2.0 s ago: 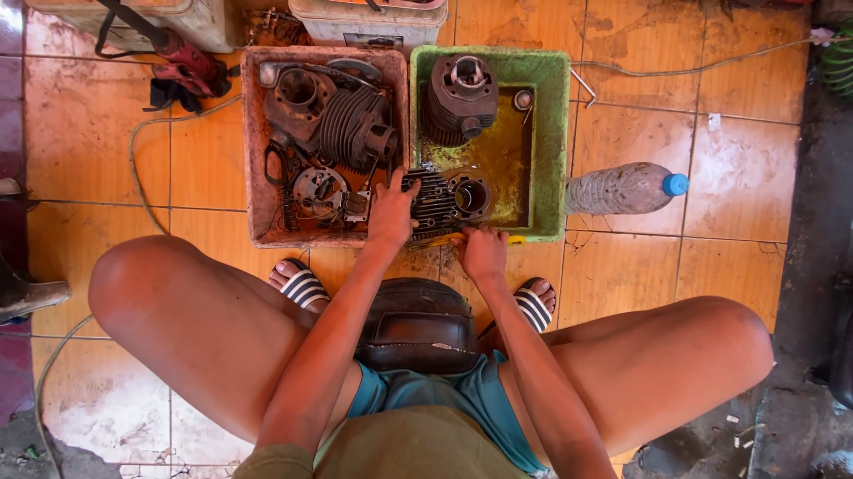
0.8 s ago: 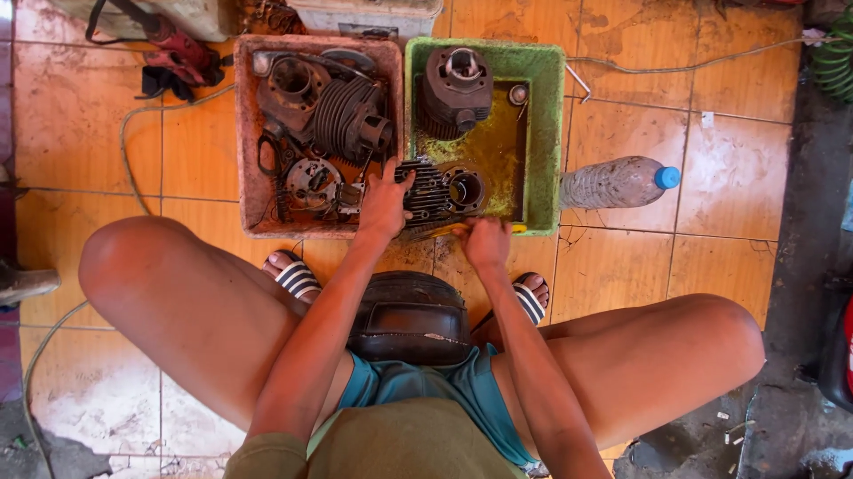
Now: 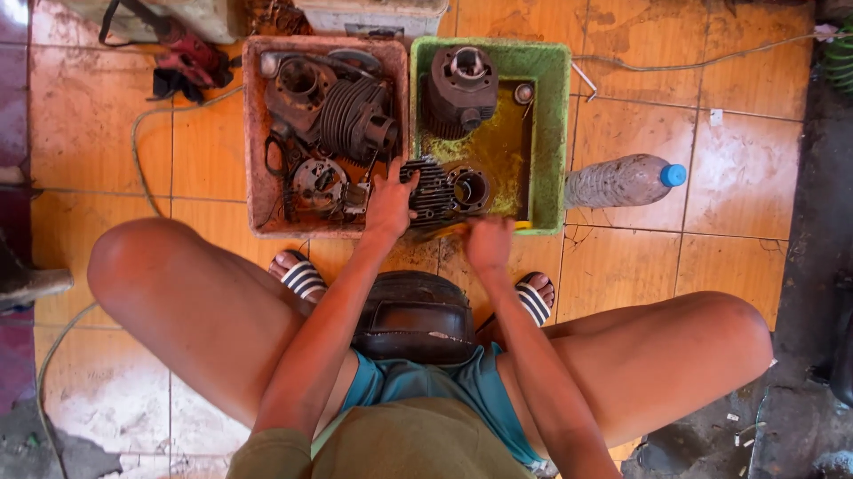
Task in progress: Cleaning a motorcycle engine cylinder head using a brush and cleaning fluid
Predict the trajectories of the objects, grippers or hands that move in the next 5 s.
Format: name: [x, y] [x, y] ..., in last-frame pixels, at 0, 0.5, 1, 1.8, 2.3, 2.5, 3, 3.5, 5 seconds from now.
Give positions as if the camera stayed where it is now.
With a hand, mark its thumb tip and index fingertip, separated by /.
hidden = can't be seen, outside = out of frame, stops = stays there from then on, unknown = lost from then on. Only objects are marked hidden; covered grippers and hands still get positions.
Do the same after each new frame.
yellow-handled brush: [473, 226] [474, 231] [514, 219] [460, 202] [466, 201] [449, 201] [448, 202] [463, 204] [462, 204]
left hand: [413, 212]/[417, 172] [416, 216]/[418, 177] [415, 213]/[415, 178] [415, 213]/[414, 179] [417, 213]/[414, 180] [417, 214]/[414, 182] [415, 214]/[412, 182] [416, 213]/[412, 182] [418, 216]/[391, 172]
right hand: [471, 237]/[467, 231] [468, 237]/[471, 228] [502, 216]/[512, 216] [459, 209]/[460, 219] [460, 210]/[464, 218] [446, 210]/[451, 211] [444, 213]/[454, 211] [458, 212]/[467, 217] [456, 213]/[465, 214]

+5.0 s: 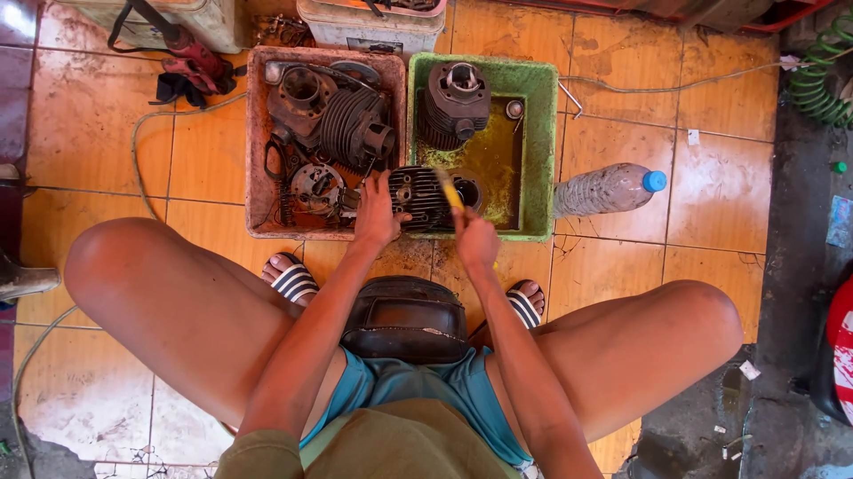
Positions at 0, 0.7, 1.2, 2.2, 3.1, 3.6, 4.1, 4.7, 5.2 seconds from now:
yellow-handled brush: [456, 205] [409, 212] [408, 210] [401, 191] [396, 196] [407, 197] [412, 199] [427, 199] [414, 196]
left hand: [412, 217]/[387, 174] [399, 232]/[378, 209] [393, 198]/[379, 200] [397, 203]/[380, 200] [397, 204]/[390, 216] stops
right hand: [450, 213]/[459, 215] [418, 234]/[408, 207] [421, 234]/[413, 215] [412, 204]/[407, 204] [409, 209]/[407, 217] [414, 207]/[415, 205] [417, 205]/[418, 201] [431, 205]/[433, 208] [424, 211]/[423, 209]

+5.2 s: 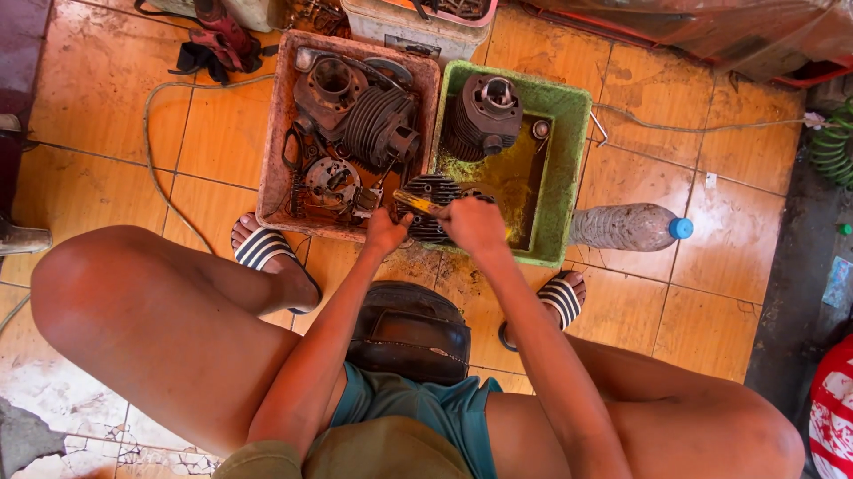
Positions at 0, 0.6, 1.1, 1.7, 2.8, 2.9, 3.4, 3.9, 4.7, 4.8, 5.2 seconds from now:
yellow-handled brush: [437, 210] [430, 213] [432, 211] [433, 214] [440, 222] [449, 221] [442, 225] [454, 225] [463, 231] [455, 242] [458, 244]
left hand: [417, 211]/[404, 223] [414, 215]/[402, 226] [416, 218]/[405, 224] [416, 214]/[400, 210] [411, 217]/[401, 216] [414, 216]/[404, 216] [415, 212]/[394, 207] [412, 213]/[400, 213] stops
right hand: [446, 227]/[444, 225] [433, 225]/[432, 223] [436, 223]/[434, 214] [438, 222]/[435, 214] [447, 232]/[446, 230] [454, 229]/[454, 230] [450, 244]/[445, 240] [465, 240]/[466, 235] [471, 251]/[468, 245] [461, 259]/[459, 253] [465, 259]/[462, 254]

